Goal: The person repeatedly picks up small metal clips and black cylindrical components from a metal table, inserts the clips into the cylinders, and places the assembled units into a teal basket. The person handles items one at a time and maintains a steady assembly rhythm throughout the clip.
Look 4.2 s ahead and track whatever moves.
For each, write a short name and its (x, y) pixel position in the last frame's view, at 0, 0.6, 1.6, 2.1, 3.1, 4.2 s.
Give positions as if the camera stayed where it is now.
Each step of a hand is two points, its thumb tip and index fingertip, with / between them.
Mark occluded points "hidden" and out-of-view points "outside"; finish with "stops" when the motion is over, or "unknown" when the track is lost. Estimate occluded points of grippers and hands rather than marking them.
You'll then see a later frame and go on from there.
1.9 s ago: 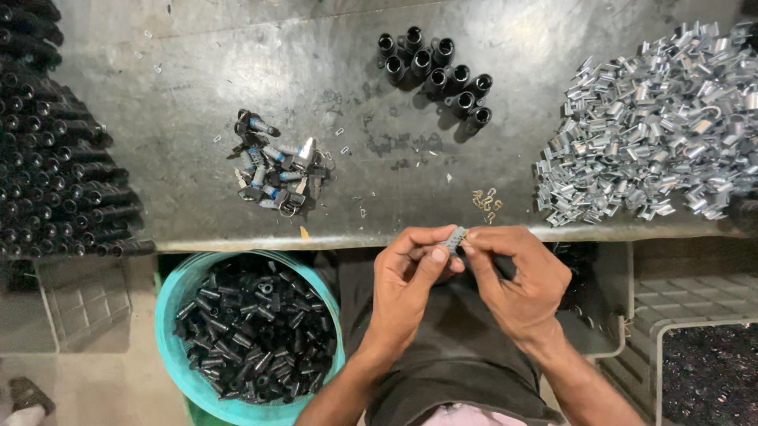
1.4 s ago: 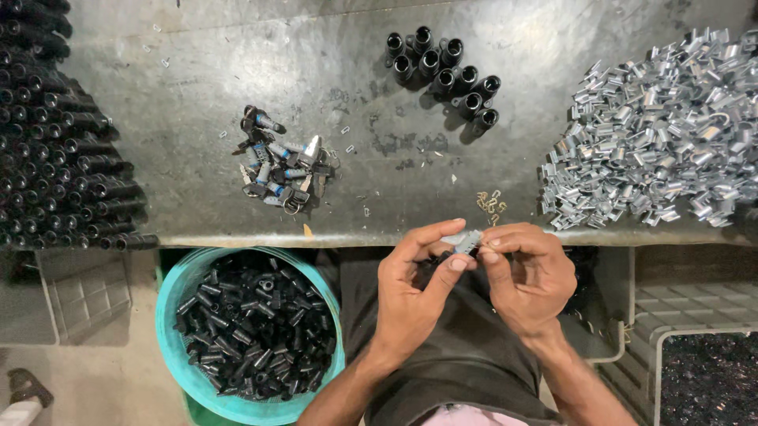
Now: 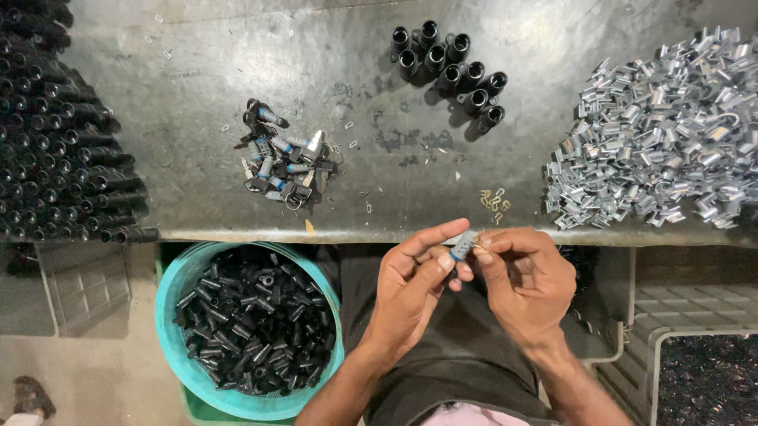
black cylindrical lock housing: (491, 117) (491, 117) (491, 117) (491, 117) (442, 226) (561, 307)
grey lock core with key: (463, 245) (458, 241) (465, 245) (493, 245) (494, 232) hidden
left hand: (450, 260)/(462, 224) (440, 253)/(455, 232) (445, 251)/(461, 238) (474, 248)/(472, 244) (460, 232)/(468, 204) (463, 280)/(481, 247)
right hand: (485, 251)/(493, 242) (489, 250)/(494, 242) (485, 252)/(497, 246) (504, 251)/(490, 231) (508, 245)/(506, 231) (578, 319)/(572, 273)

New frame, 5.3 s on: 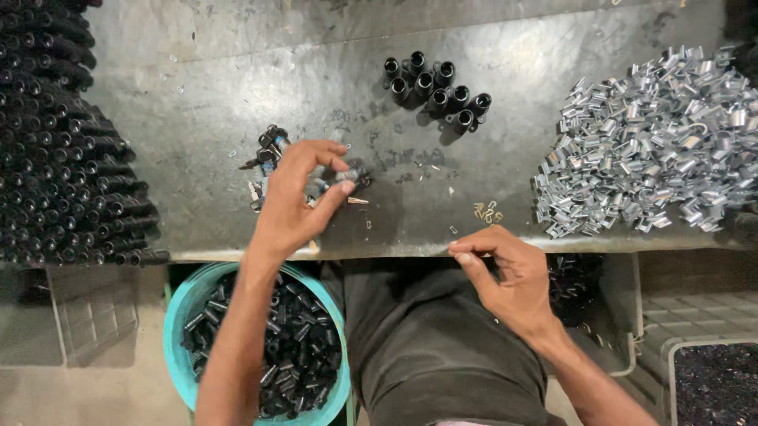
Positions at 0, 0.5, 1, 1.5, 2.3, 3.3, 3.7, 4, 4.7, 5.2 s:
black cylindrical lock housing: (464, 121) (464, 121) (464, 121) (456, 207) hidden hidden hidden hidden hidden hidden
black cylindrical lock housing: (437, 102) (437, 102) (437, 102) (437, 102) (437, 102) (437, 102) (437, 102) (437, 102) (437, 102) (449, 205)
grey lock core with key: (343, 176) (440, 237) (495, 242) (495, 219) hidden hidden hidden hidden hidden hidden
grey lock core with key: (277, 142) (277, 142) (277, 142) (277, 142) (277, 142) (358, 207) (443, 242) (443, 243) (497, 232) (479, 208)
left hand: (349, 187)/(339, 168) (432, 241)/(429, 238) (475, 227)/(458, 218) (464, 214)/(466, 184) (431, 261)/(444, 248) (362, 220)/(358, 197) (428, 251)/(442, 239) (431, 252)/(441, 239) (468, 206)/(462, 200) (460, 206)/(461, 186)
right hand: (460, 255)/(456, 245) (449, 240)/(460, 237) (510, 234)/(488, 221) (506, 227)/(487, 200) (451, 262)/(455, 253) (479, 260)/(477, 242) (466, 253)/(472, 244) (463, 245)/(471, 237) (515, 233)/(498, 221) (488, 225)/(483, 198)

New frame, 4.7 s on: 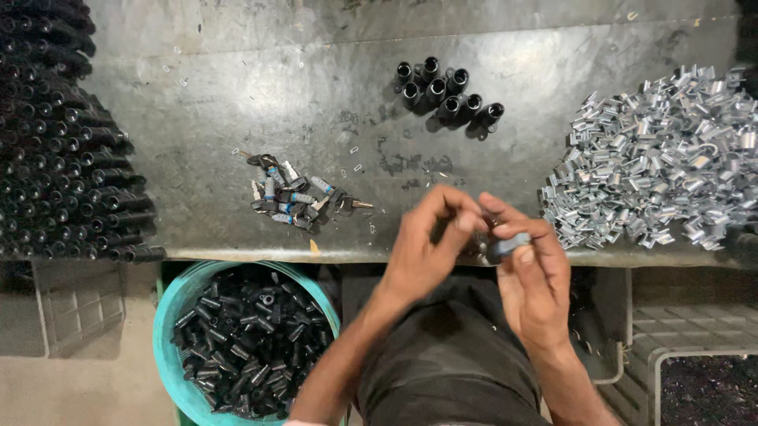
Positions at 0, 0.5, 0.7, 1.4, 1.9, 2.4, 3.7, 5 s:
black cylindrical lock housing: (450, 109) (459, 214) (460, 244) (573, 328) hidden hidden hidden hidden
black cylindrical lock housing: (411, 95) (411, 95) (411, 95) (411, 95) (411, 95) (411, 95) (421, 233) hidden
grey lock core with key: (509, 245) (488, 220) (482, 252) hidden hidden hidden hidden hidden
grey lock core with key: (322, 186) (322, 186) (322, 186) (322, 186) (350, 191) (450, 245) (463, 231) hidden
left hand: (478, 216)/(471, 209) (468, 215)/(471, 195) (456, 246)/(475, 223) (418, 238)/(384, 245) (357, 193)/(349, 183) (434, 246)/(444, 243) (448, 236)/(432, 211) (413, 272)/(432, 255)
right hand: (525, 246)/(508, 233) (497, 235)/(492, 207) (474, 254)/(474, 237) (581, 344)/(577, 299) (488, 271)/(487, 256) (475, 252)/(476, 242) (476, 240)/(472, 223) (435, 279)/(445, 272)

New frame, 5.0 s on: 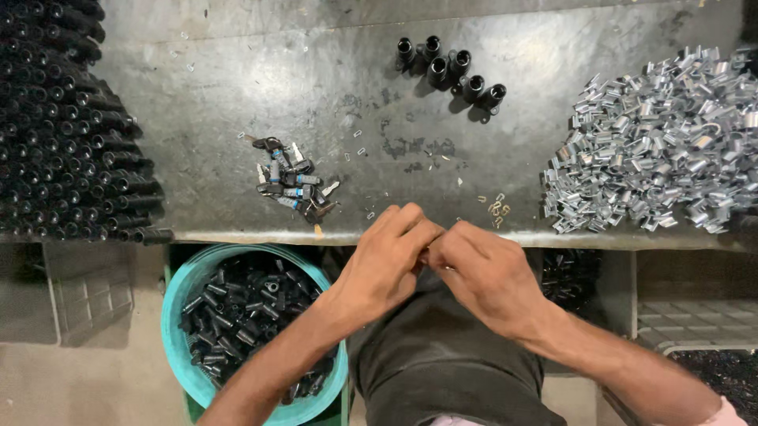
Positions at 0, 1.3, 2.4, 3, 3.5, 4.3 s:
black cylindrical lock housing: (437, 71) (437, 71) (437, 71) (438, 217) hidden hidden
grey lock core with key: hidden (353, 188) (502, 229) (471, 216) (483, 249) hidden
left hand: (414, 259)/(432, 241) (343, 191)/(362, 180) (461, 172)/(452, 169) (450, 231)/(448, 201) (447, 236)/(465, 221) (304, 177)/(296, 159)
right hand: (434, 264)/(445, 256) (492, 242)/(483, 231) (510, 227)/(492, 217) (486, 226)/(481, 210) (460, 247)/(480, 233) (491, 258)/(492, 219)

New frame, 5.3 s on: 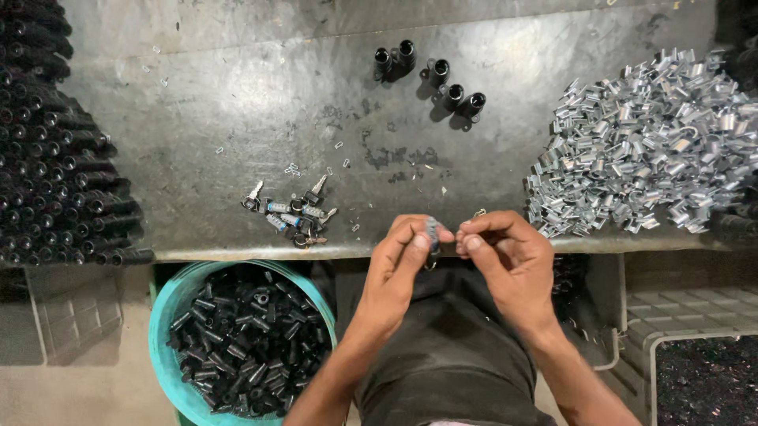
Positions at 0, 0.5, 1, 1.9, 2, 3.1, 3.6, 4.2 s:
black cylindrical lock housing: (383, 62) (383, 62) (383, 62) (383, 62) (383, 62) (399, 126) (448, 230) (491, 295)
grey lock core with key: (432, 232) (409, 233) (429, 235) (454, 231) (454, 232) (472, 192) (466, 245) hidden
left hand: (423, 244)/(439, 244) (421, 239)/(427, 229) (417, 242)/(422, 242) (440, 240)/(445, 240) (439, 239)/(444, 239) (410, 134)/(407, 115) (433, 239)/(444, 223) (507, 329)/(486, 270)
right hand: (471, 240)/(468, 232) (455, 236)/(466, 230) (440, 237)/(455, 234) (461, 231)/(477, 229) (463, 232)/(478, 229) (481, 204)/(464, 179) (449, 243)/(464, 232) (523, 285)/(515, 276)

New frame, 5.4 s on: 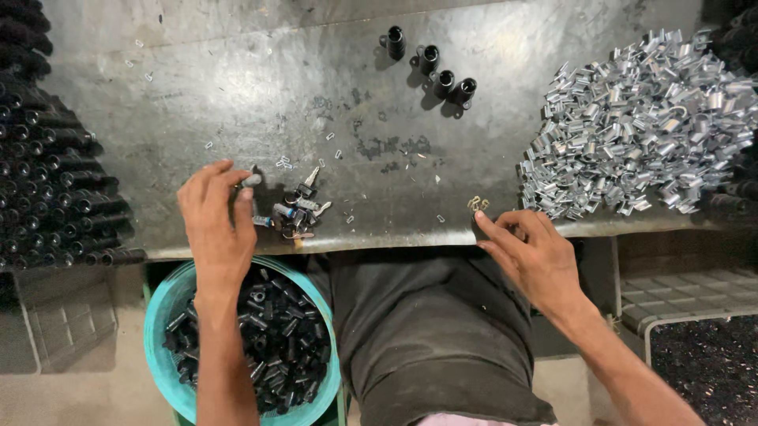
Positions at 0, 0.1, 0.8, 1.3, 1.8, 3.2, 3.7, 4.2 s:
black cylindrical lock housing: (444, 83) (444, 83) (444, 83) (444, 83) (444, 83) (446, 237) hidden hidden
grey lock core with key: (249, 181) (236, 205) (428, 227) (446, 225) (459, 220) hidden hidden hidden
left hand: (246, 196)/(242, 179) (235, 198)/(250, 197) (423, 237)/(422, 231) (441, 232)/(443, 224) (451, 228)/(452, 221) (427, 242)/(448, 223) (298, 222)/(273, 236) (281, 212)/(260, 213)
right hand: (484, 246)/(479, 216) (487, 248)/(484, 233) (449, 230)/(456, 221) (460, 230)/(477, 225) (468, 225)/(482, 219) (456, 246)/(467, 243) (546, 292)/(538, 251) (477, 248)/(481, 221)

